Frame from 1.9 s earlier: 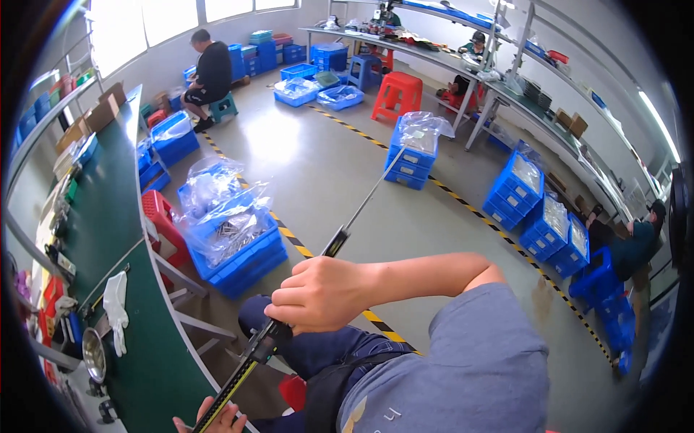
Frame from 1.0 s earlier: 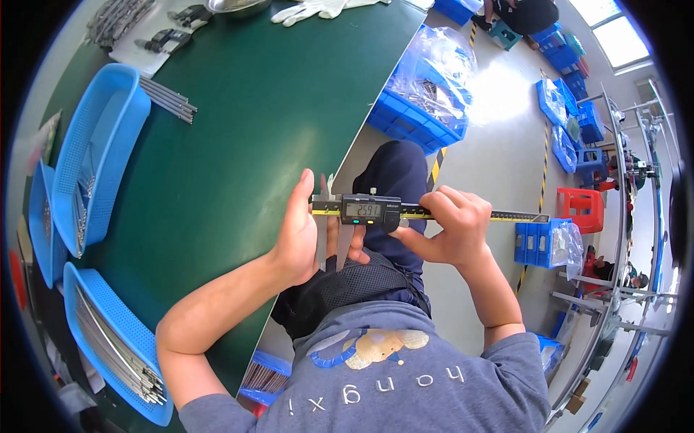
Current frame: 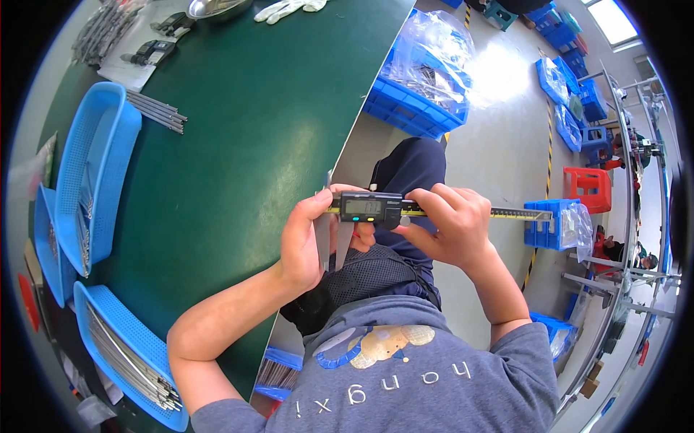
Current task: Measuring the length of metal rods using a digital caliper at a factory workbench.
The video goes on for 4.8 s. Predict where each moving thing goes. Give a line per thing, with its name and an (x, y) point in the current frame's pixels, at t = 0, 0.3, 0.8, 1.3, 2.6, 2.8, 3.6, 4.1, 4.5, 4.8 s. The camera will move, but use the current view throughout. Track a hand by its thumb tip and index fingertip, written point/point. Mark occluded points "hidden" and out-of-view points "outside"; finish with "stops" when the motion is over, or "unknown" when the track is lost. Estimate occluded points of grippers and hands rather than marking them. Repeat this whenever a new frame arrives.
digital caliper: (423, 209) (438, 194) (412, 210) (417, 203) (435, 197) (437, 196) (464, 200) (465, 206) (451, 200) (424, 180)
left hand: (316, 187)/(365, 198) (323, 199)/(364, 189) (355, 216)/(384, 234) (359, 240)/(386, 284) (326, 190)/(359, 228) (322, 188)/(353, 240) (319, 190)/(306, 234) (336, 204)/(355, 210) (357, 212)/(361, 213) (355, 189)/(352, 206)
right hand: (396, 228)/(415, 199) (435, 211)/(428, 169) (408, 226)/(406, 190) (410, 222)/(417, 188) (426, 215)/(436, 182) (426, 213)/(438, 181) (434, 210)/(474, 205) (411, 231)/(462, 208) (409, 212)/(455, 202) (425, 194)/(423, 150)

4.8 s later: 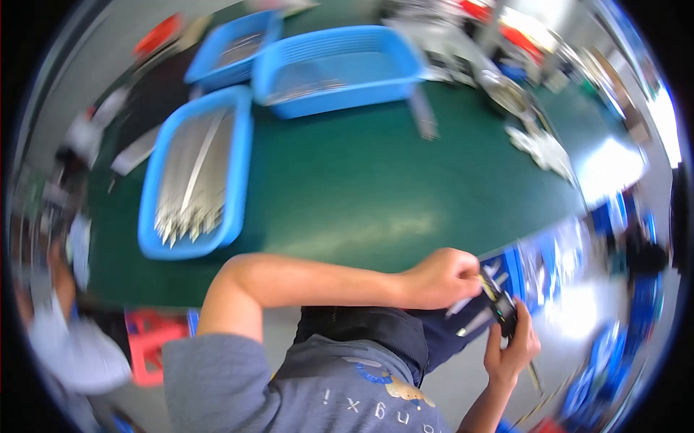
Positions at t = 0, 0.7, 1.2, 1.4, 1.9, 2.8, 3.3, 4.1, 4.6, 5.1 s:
digital caliper: (504, 314) (433, 230) (433, 233) (432, 234) (442, 231) (445, 246) stops
thin metal rod: (202, 157) (202, 157) (253, 176) (285, 187) (394, 229) (396, 239) stops
left hand: (474, 282)/(461, 289) (332, 151)/(331, 162) (204, 156)/(200, 153) (201, 154)/(197, 151) (380, 239)/(390, 235) (397, 260)/(399, 256) (392, 261)/(401, 255) (391, 256)/(404, 252) (394, 264)/(406, 257) (393, 259)/(405, 253)
right hand: (492, 324)/(515, 299) (485, 306)/(499, 295) (461, 295)/(481, 284) (460, 301)/(478, 279) (473, 307)/(486, 287) (479, 329)/(493, 305) (478, 333)/(492, 309) (472, 326)/(486, 319) (473, 324)/(490, 331) (471, 327)/(485, 316)

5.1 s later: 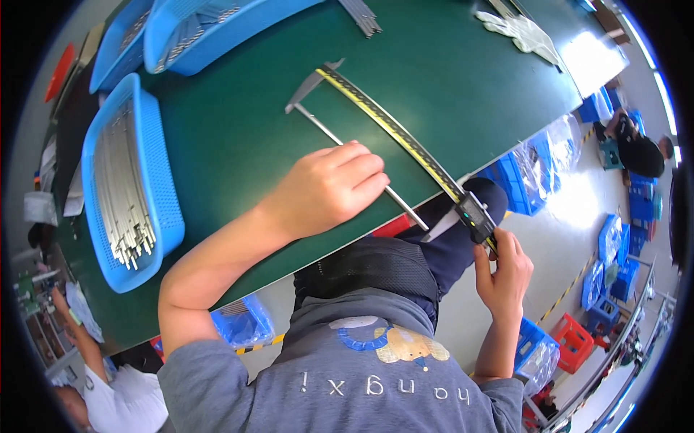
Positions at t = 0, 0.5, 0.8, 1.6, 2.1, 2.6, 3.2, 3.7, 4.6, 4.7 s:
digital caliper: (423, 160) (419, 161) (416, 162) (409, 174) (403, 170) (422, 163) (421, 157) (418, 169) hidden hidden
thin metal rod: (363, 165) (361, 164) (359, 168) (351, 174) (354, 175) (213, 32) hidden hidden hidden hidden
thin metal rod: hidden hidden hidden hidden hidden hidden hidden (108, 154) (360, 185) (361, 185)
left hand: (365, 187)/(378, 177) (360, 182)/(375, 175) (358, 184)/(369, 175) (351, 191)/(376, 174) (376, 214)/(391, 201) (204, 44)/(203, 35) (139, 124)/(132, 132) (96, 109)/(95, 107) (390, 238)/(389, 234) (392, 238)/(390, 232)
right hand: (476, 247)/(490, 232) (468, 249)/(487, 233) (464, 248)/(486, 237) (448, 252)/(477, 243) (452, 251)/(476, 241) (470, 247)/(485, 238) (474, 241)/(490, 230) (467, 247)/(484, 232) unknown

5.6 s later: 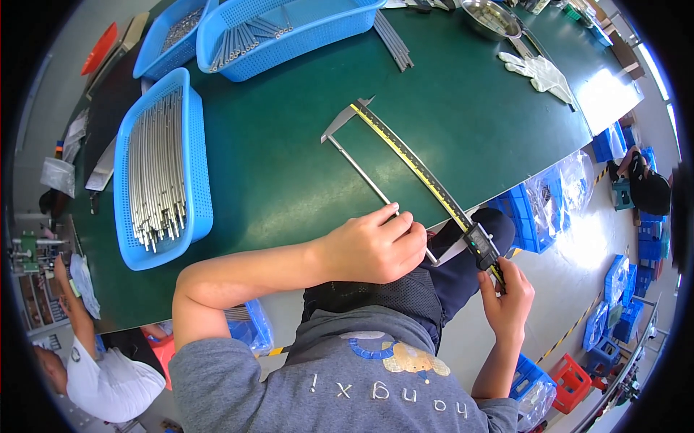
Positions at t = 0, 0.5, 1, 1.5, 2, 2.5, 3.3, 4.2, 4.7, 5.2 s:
digital caliper: (439, 192) (439, 194) (433, 192) (429, 193) (426, 200) (428, 201) (433, 197) (431, 204) (440, 200) (442, 192)
thin metal rod: (385, 199) (385, 200) (382, 196) (383, 196) (380, 198) (380, 199) (386, 199) (385, 200) (344, 147) hidden
left hand: (409, 252)/(409, 240) (408, 252)/(410, 242) (397, 243)/(405, 229) (398, 239)/(408, 227) (396, 236)/(416, 223) (397, 235)/(412, 226) (406, 238)/(415, 230) (398, 233)/(416, 222) (328, 146)/(342, 138) (176, 82)/(174, 75)
right hand: (480, 274)/(496, 262) (480, 276)/(496, 263) (476, 278)/(493, 264) (474, 279)/(491, 271) (461, 279)/(484, 272) (459, 280)/(483, 271) (480, 286)/(495, 272) (463, 283)/(488, 275) (477, 282)/(493, 273) (481, 274)/(497, 266)

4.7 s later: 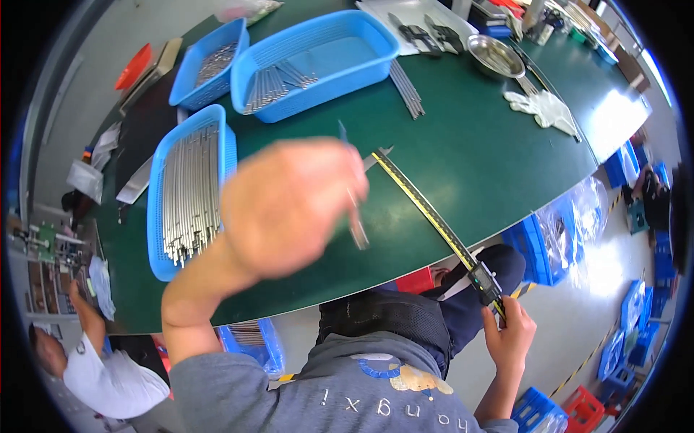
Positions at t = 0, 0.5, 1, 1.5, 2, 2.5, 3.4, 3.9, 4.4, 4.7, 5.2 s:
digital caliper: (448, 234) (450, 226) (448, 225) (446, 230) (447, 230) (447, 232) (435, 231) (433, 235) (436, 234) (448, 234) (449, 230)
thin metal rod: hidden hidden (193, 198) (394, 259) (394, 246) (399, 243) (390, 238) (389, 238) (390, 235) (401, 242) hidden
left hand: (338, 188)/(349, 182) (203, 115)/(201, 109) (188, 144)/(186, 151) (418, 319)/(424, 314) (423, 309)/(427, 300) (430, 297)/(436, 287) (415, 288)/(427, 278) (414, 281)/(431, 269) (412, 276)/(426, 265) (414, 283)/(427, 279) (232, 89)/(237, 77)
right hand: (483, 311)/(499, 301) (487, 303)/(504, 295) (489, 302)/(504, 293) (486, 304)/(504, 294) (487, 305)/(504, 294) (486, 308)/(504, 297) (478, 308)/(498, 301) (470, 306)/(493, 306) (466, 308)/(492, 298) (482, 311)/(500, 302) (487, 302)/(502, 296)

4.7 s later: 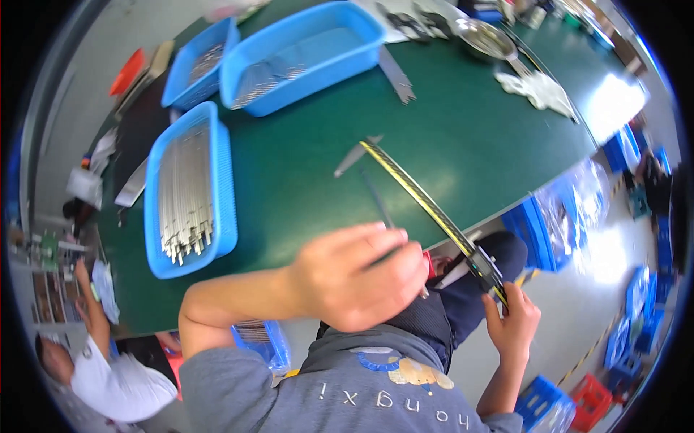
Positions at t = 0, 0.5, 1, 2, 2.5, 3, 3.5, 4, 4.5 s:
digital caliper: (445, 222) (446, 218) (446, 213) (444, 218) (443, 218) (443, 218) (441, 216) (438, 220) (431, 219)
thin metal rod: hidden hidden hidden (395, 237) (391, 229) (391, 229) (391, 226) (387, 227) (385, 226)
left hand: (406, 270)/(419, 266) (225, 89)/(228, 77) (199, 150)/(190, 153) (415, 277)/(422, 268) (408, 269)/(423, 262) (409, 267)/(423, 260) (419, 265)/(414, 257) (403, 261)/(419, 251) (399, 259)/(413, 248)

